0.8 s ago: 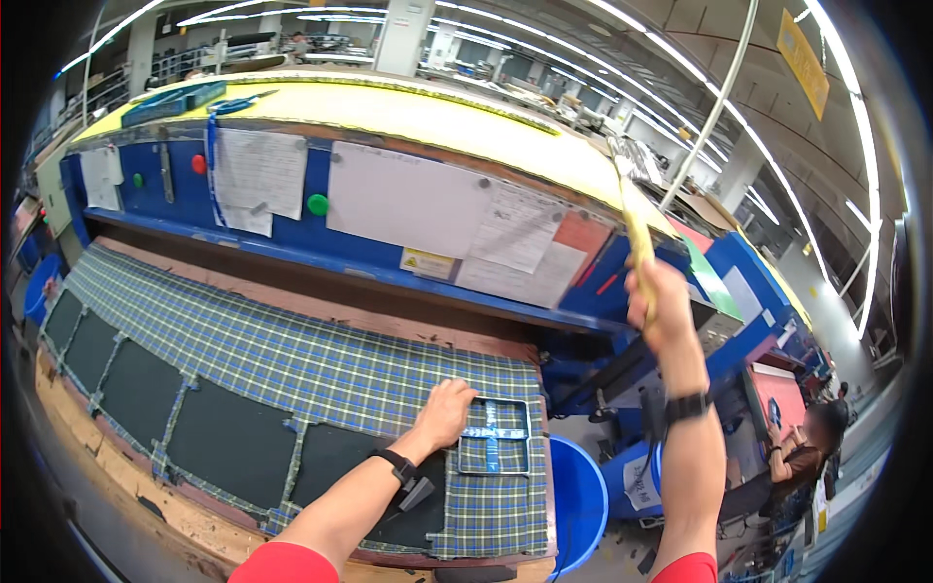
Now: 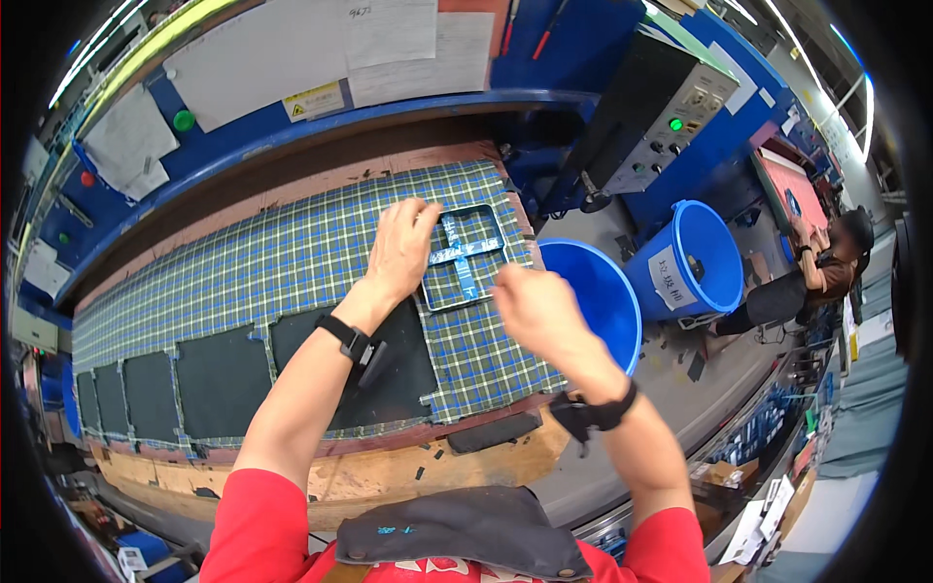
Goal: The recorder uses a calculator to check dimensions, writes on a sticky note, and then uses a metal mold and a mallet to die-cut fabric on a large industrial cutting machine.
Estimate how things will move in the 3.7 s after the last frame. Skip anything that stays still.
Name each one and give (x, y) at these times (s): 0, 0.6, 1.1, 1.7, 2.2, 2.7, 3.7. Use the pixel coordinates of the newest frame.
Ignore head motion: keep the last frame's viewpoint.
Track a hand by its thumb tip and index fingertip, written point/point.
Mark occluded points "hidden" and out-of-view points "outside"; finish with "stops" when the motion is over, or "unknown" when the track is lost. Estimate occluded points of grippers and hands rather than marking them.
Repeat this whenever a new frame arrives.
blue rectangular metal cutting die: (462, 255) (454, 248) (461, 251) (467, 250) (551, 242) (602, 301) outside
left hand: (421, 228)/(438, 204) (434, 262)/(447, 211) (443, 259)/(457, 206) (409, 250)/(407, 226) (449, 252)/(431, 208) (458, 266)/(439, 217) (375, 507)/(378, 490)
right hand: (500, 288)/(512, 290) (451, 272)/(467, 268) (452, 273)/(476, 273) (462, 268)/(484, 269) (549, 266)/(564, 275) (604, 316)/(620, 322) outside

